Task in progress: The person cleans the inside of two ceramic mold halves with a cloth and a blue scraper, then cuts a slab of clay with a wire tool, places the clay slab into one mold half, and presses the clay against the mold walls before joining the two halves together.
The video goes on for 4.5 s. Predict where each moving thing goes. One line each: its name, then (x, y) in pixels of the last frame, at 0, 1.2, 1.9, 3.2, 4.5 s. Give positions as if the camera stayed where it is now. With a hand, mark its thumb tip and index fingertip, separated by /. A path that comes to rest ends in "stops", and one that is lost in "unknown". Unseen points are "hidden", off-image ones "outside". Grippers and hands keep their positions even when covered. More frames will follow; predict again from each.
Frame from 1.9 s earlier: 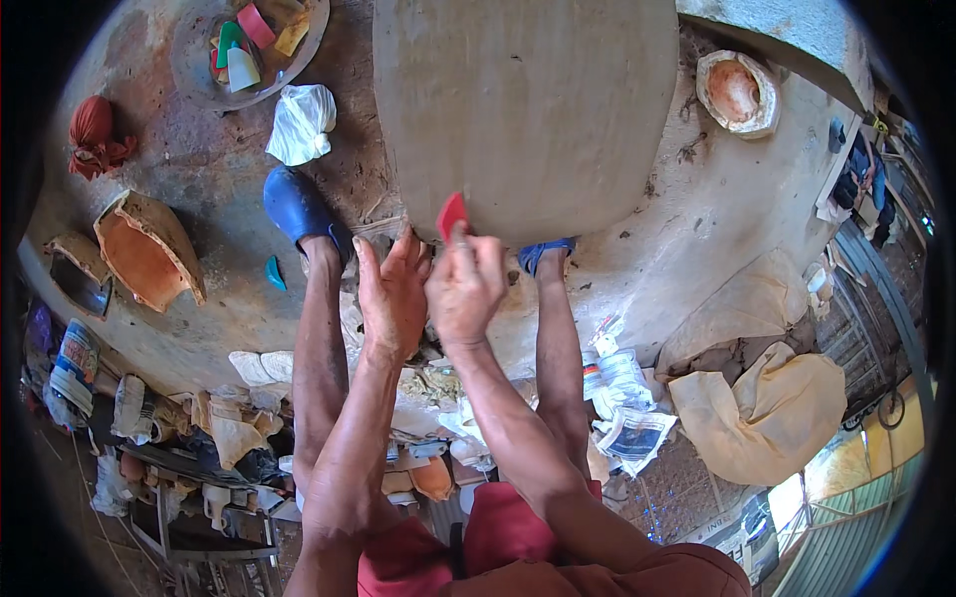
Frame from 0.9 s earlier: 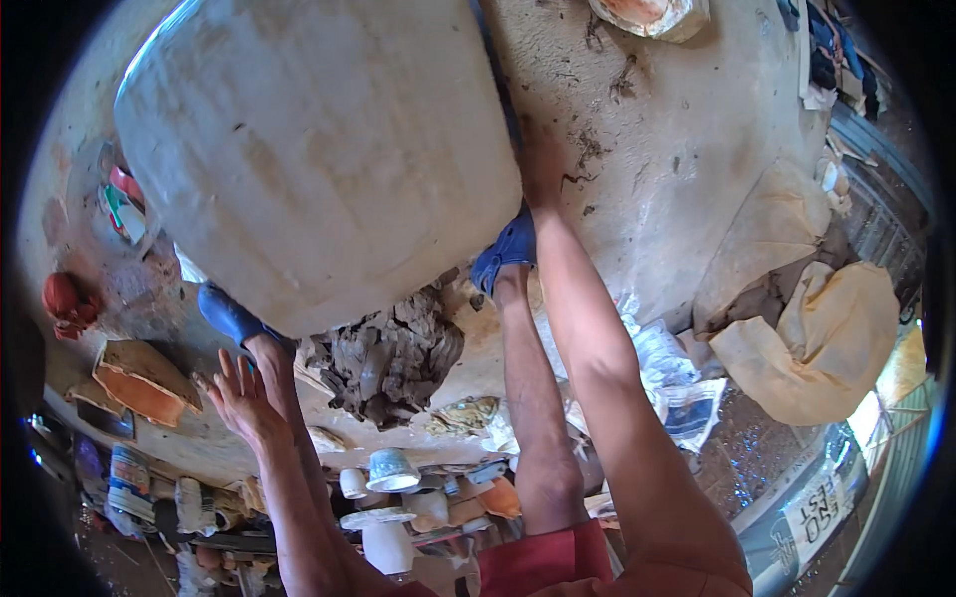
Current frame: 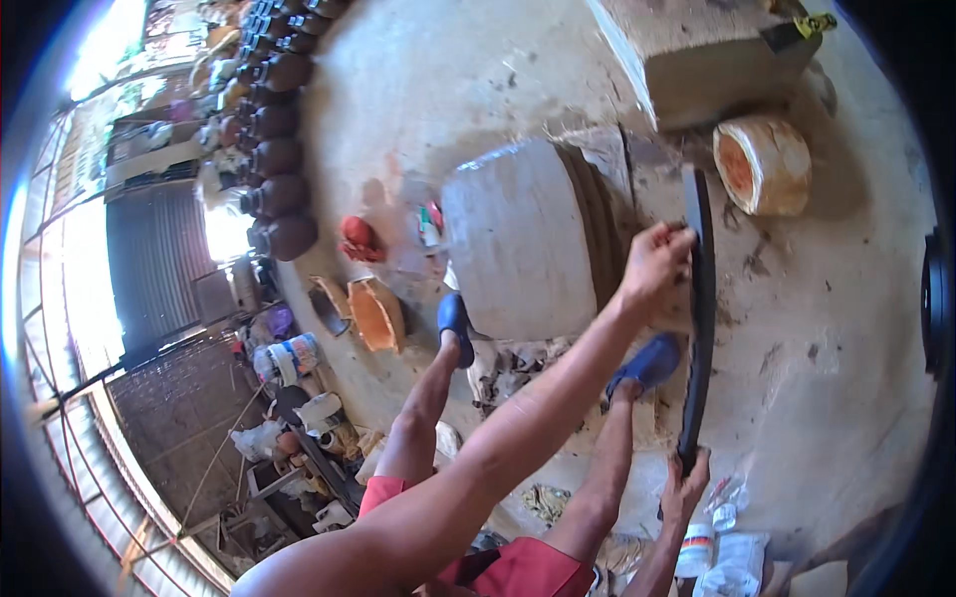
long black wire cutter bow: (701, 313) (529, 232) (506, 207) (515, 198) (522, 274)
left hand: (692, 227)/(691, 238) (408, 228)/(407, 199) (404, 227)/(407, 210) (425, 214)/(428, 202) (448, 275)/(451, 264)
right hand: (675, 454)/(684, 451) (585, 211)/(582, 174) (571, 149)/(555, 136) (606, 161)/(592, 146) (645, 288)/(641, 269)

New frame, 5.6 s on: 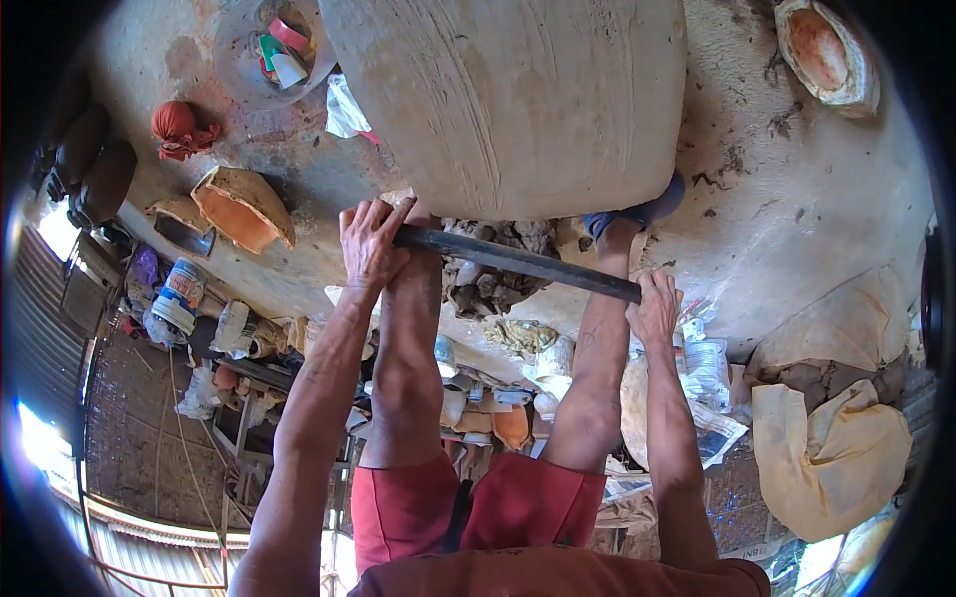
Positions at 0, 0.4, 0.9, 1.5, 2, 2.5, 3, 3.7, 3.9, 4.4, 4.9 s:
long black wire cutter bow: (518, 260) (632, 164) (665, 60) outside outside outside outside outside outside hidden hidden
gray clay slab: (515, 82) (515, 82) (515, 82) (519, 60) (503, 61) (482, 37) (457, 29) (391, 448) (360, 469) (264, 357) (227, 296)
left hand: (400, 250)/(413, 206) (428, 230)/(354, 173) (482, 225)/(474, 207) (456, 228)/(462, 217) (453, 238)/(394, 208) (476, 251)/(518, 180) (505, 231)/(542, 87) (419, 532)/(496, 409) (368, 513)/(399, 447) (262, 402)/(268, 333) (223, 340)/(226, 283)
right hand: (635, 304)/(642, 284) (675, 330)/(687, 325) (652, 146)/(672, 134) (579, 206)/(605, 209) (560, 203)/(595, 197) (648, 309)/(623, 229) (458, 386)/(442, 321) (423, 447)/(430, 383) (413, 450)/(428, 393) (339, 388)/(363, 347) (237, 304)/(262, 271)

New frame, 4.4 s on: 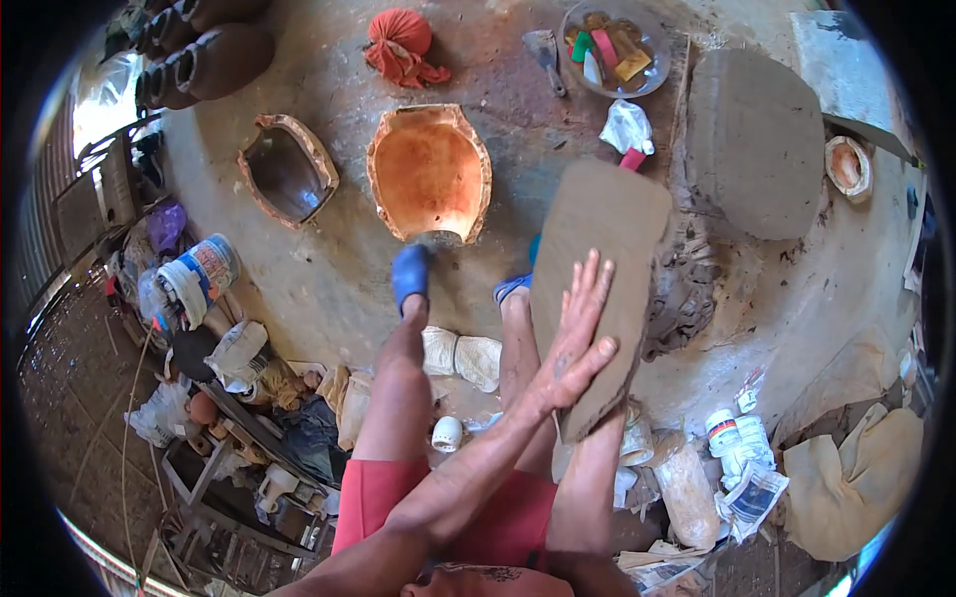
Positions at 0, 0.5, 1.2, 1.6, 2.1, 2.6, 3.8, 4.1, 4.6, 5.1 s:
gray clay slab: (600, 291) (456, 224) (436, 173) (428, 180) (441, 180) (443, 176) (437, 180) (439, 177) (433, 181) (453, 162)
orange ceramic mold half: (429, 175) (429, 175) (429, 175) (429, 175) (429, 175) (429, 175) (429, 175) (429, 175) (429, 175) (433, 93)
left hand: (621, 343)/(608, 264) (425, 281)/(454, 212) (363, 198)/(385, 186) (391, 215)/(384, 173) (395, 183)/(395, 149) (380, 165)/(369, 145) (387, 200)/(361, 167) (392, 194)/(367, 161) (356, 187)/(360, 169) (374, 146)/(389, 130)
right hand: (662, 356)/(647, 331) (473, 241)/(498, 227) (519, 183)/(533, 168) (470, 202)/(484, 193) (480, 183)/(493, 174) (510, 177)/(533, 158) (494, 211)/(524, 181) (496, 212)/(510, 180) (545, 179)/(542, 160) (513, 179)/(516, 164)

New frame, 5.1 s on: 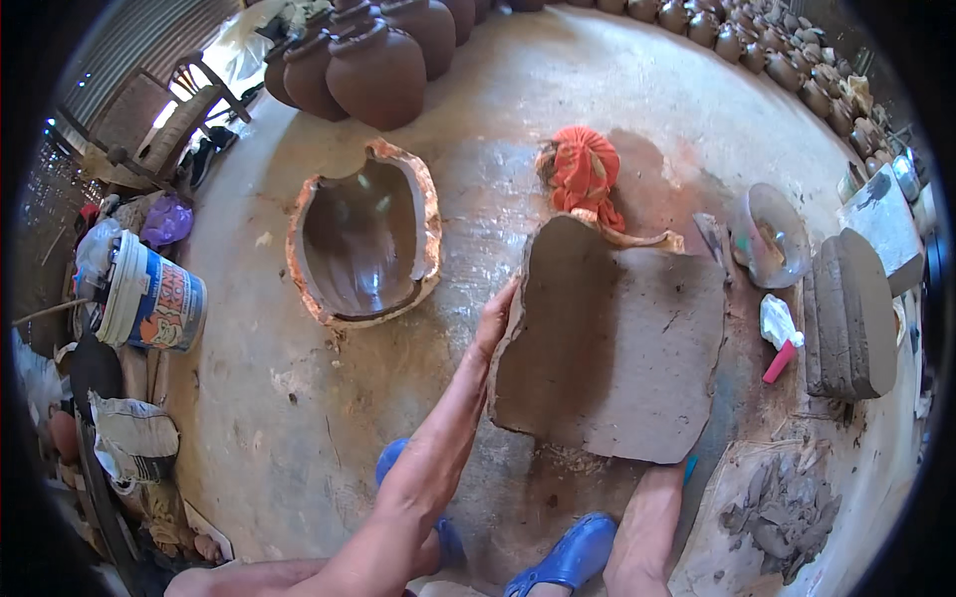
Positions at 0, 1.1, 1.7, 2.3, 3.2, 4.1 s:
gray clay slab: (608, 343) (571, 460) (557, 460) (560, 460) (568, 458) (571, 448)
orange ceramic mold half: (620, 239) (593, 344) (593, 332) stops
left hand: (509, 280)/(529, 274) (494, 452)/(477, 397) (468, 421)/(448, 373) (469, 411)/(468, 368) (477, 409)/(488, 376) (483, 404)/(495, 372)
right hand: (664, 388)/(666, 371) (641, 486)/(681, 455) (552, 495)/(606, 449) (490, 425)/(544, 371) (543, 375)/(598, 329) (576, 312)/(583, 278)

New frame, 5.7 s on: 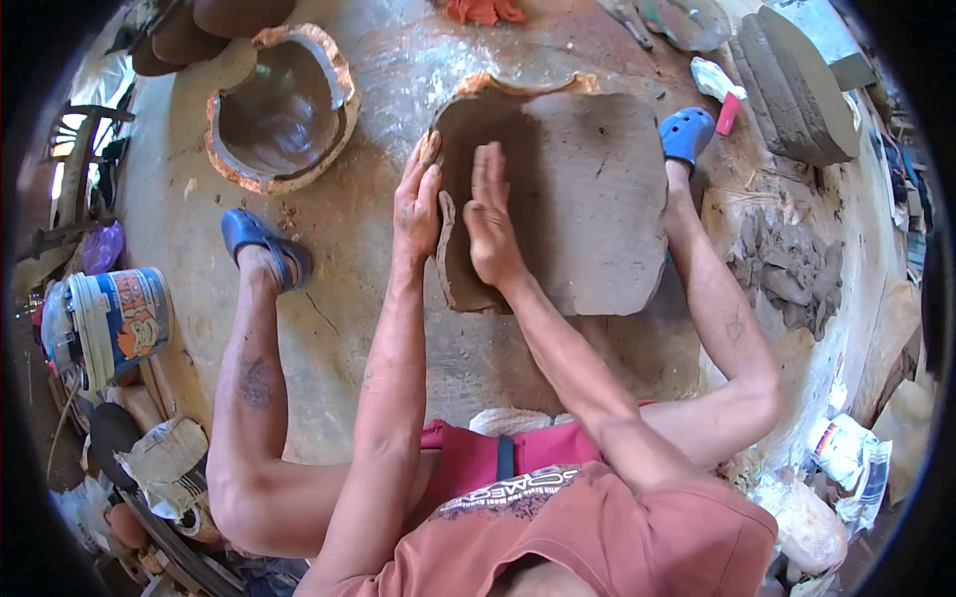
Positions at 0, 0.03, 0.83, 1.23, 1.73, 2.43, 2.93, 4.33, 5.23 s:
gray clay slab: (550, 203) (542, 202) (552, 202) (544, 204) (551, 204) (538, 209) (551, 207) (535, 192) (517, 187)
orange ceramic mold half: (523, 87) (523, 87) (523, 87) (523, 87) (523, 87) (523, 87) (523, 87) (523, 87) (516, 62)
left hand: (429, 165)/(431, 134) (424, 163)/(425, 132) (608, 209)/(590, 157) (587, 174)/(555, 127) (588, 155)/(545, 110) (568, 80)/(512, 37) (533, 15)/outside (612, 144)/(568, 91) (588, 80)/outside
right hand: (478, 203)/(494, 144) (480, 201)/(495, 142) (655, 235)/(664, 194) (640, 248)/(657, 202) (618, 259)/(648, 206) (649, 235)/(649, 206) (654, 225)/(641, 199) (648, 199)/(631, 175) (616, 155)/(606, 129)

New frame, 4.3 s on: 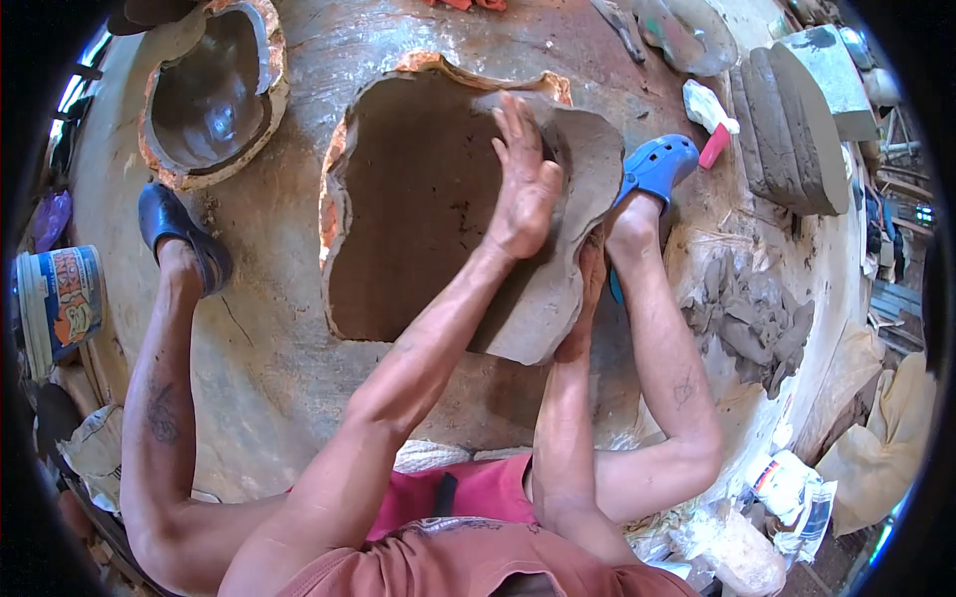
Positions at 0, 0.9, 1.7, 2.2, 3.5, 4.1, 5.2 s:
gray clay slab: (463, 216) (445, 207) (461, 206) (454, 217) (476, 212) (478, 215) (468, 208)
orange ceramic mold half: (481, 81) (481, 66) (440, 80) (435, 84) (420, 80) (427, 82) (413, 73)
left hand: (564, 170)/(520, 98) (526, 89)/outside (292, 203)/(301, 176) (298, 179)/(346, 171) (324, 171)/(347, 154) (323, 187)/(353, 170) (328, 196)/(347, 179)
right hand: (600, 237)/(586, 202) (570, 180)/(564, 146) (424, 154)/(405, 194) (397, 151)/(404, 189) (475, 136)/(456, 177) (450, 194)/(458, 232) (369, 145)/(372, 95)

